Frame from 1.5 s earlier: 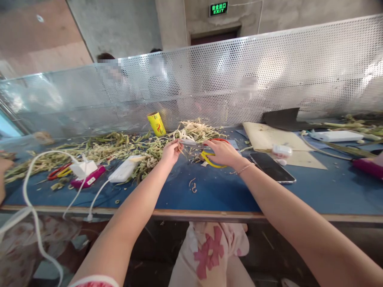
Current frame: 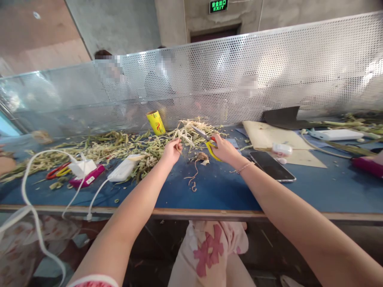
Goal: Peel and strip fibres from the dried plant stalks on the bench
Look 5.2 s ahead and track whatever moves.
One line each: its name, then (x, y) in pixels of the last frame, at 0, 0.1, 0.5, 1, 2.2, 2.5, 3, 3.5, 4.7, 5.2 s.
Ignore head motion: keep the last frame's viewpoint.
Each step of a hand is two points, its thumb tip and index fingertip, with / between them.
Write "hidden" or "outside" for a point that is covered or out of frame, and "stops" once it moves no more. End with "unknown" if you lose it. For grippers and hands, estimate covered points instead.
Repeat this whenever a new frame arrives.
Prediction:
yellow and red scissors: (209, 143) (210, 147) (212, 160) (214, 162) stops
dried plant stalk: (184, 140) (183, 139) (185, 141) (198, 148) (198, 145) (198, 147) (199, 148) (198, 151) (201, 147) (202, 147)
left hand: (179, 140)/(178, 139) (178, 139)/(178, 139) (179, 139)/(181, 139) (198, 146)/(195, 149) (195, 147)/(191, 141) (196, 153)/(197, 137) (194, 147)/(193, 137) (198, 142)/(195, 145) (199, 149)/(200, 144) (199, 148)/(197, 144)
right hand: (211, 146)/(211, 139) (210, 148)/(211, 143) (208, 158)/(208, 154) (198, 154)/(197, 145) (203, 142)/(197, 136) (203, 146)/(197, 141) (202, 148)/(200, 142) (201, 151)/(195, 145) (204, 149)/(198, 141) (204, 148)/(201, 139)

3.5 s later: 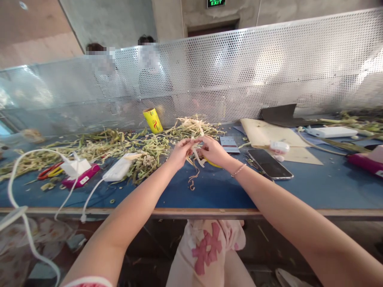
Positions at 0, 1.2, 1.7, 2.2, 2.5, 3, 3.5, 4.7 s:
dried plant stalk: (196, 149) (198, 145) (200, 146) (196, 145) (193, 143) (198, 147) (197, 145) (194, 141)
left hand: (195, 140)/(193, 143) (197, 147)/(198, 142) (197, 146)/(195, 143) (194, 142)/(190, 142) (190, 142)/(190, 138) (199, 147)/(201, 143) (195, 141)/(196, 142) (194, 139)/(194, 139)
right hand: (199, 150)/(193, 144) (202, 147)/(196, 139) (202, 146)/(199, 136) (199, 146)/(194, 143) (199, 149)/(193, 152) (196, 146)/(196, 143) (197, 146)/(201, 148) (199, 145)/(200, 151)

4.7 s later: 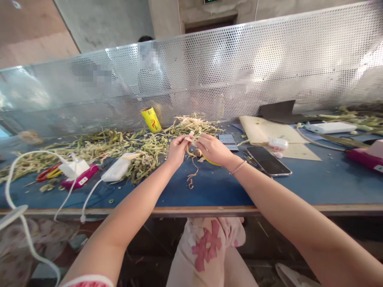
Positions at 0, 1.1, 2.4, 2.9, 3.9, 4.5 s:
dried plant stalk: (192, 140) (197, 146) (196, 141) (194, 141) (192, 141) (191, 141)
left hand: (192, 137)/(192, 137) (203, 147)/(200, 146) (193, 140)/(191, 139) (199, 148)/(198, 147) (197, 140)/(198, 142) (195, 139)/(194, 140)
right hand: (197, 143)/(198, 150) (200, 139)/(202, 145) (200, 134)/(204, 137) (197, 142)/(194, 143) (198, 142)/(190, 141) (199, 141)/(200, 143)

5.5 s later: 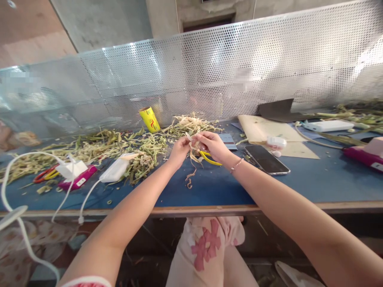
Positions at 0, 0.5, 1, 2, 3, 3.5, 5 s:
right hand: (197, 135)/(195, 140) (195, 141)/(199, 144) (199, 141)/(198, 141) (198, 144)/(197, 145) (200, 136)/(197, 138) stops

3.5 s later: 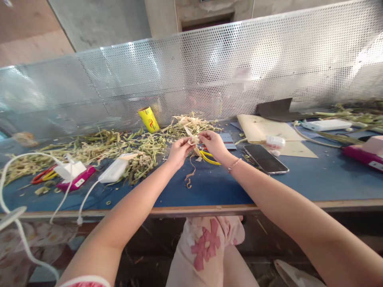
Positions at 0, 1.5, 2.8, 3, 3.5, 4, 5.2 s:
dried plant stalk: (193, 140) (190, 139) (186, 139) (187, 139) (187, 140) (184, 139) (181, 141)
right hand: (199, 138)/(197, 138) (200, 138)/(194, 137) (193, 139)/(190, 138) (195, 139)/(192, 139) (193, 144)/(187, 142) (195, 143)/(190, 135) (191, 151)/(182, 138)

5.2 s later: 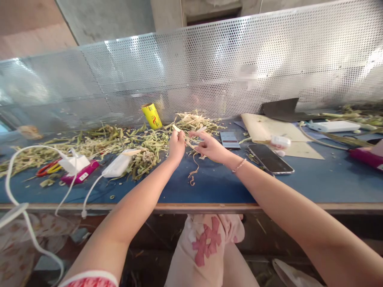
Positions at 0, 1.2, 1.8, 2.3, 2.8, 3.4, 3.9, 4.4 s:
dried plant stalk: (185, 138) (186, 137) (194, 136) (192, 136) (190, 135) (187, 136) (194, 134) (191, 135)
right hand: (196, 148)/(187, 134) (200, 139)/(195, 130) (200, 138)/(194, 136) (200, 140)/(193, 137) (197, 145)/(188, 135) (197, 142)/(191, 136) (203, 134)/(200, 131) (201, 134)/(198, 132)

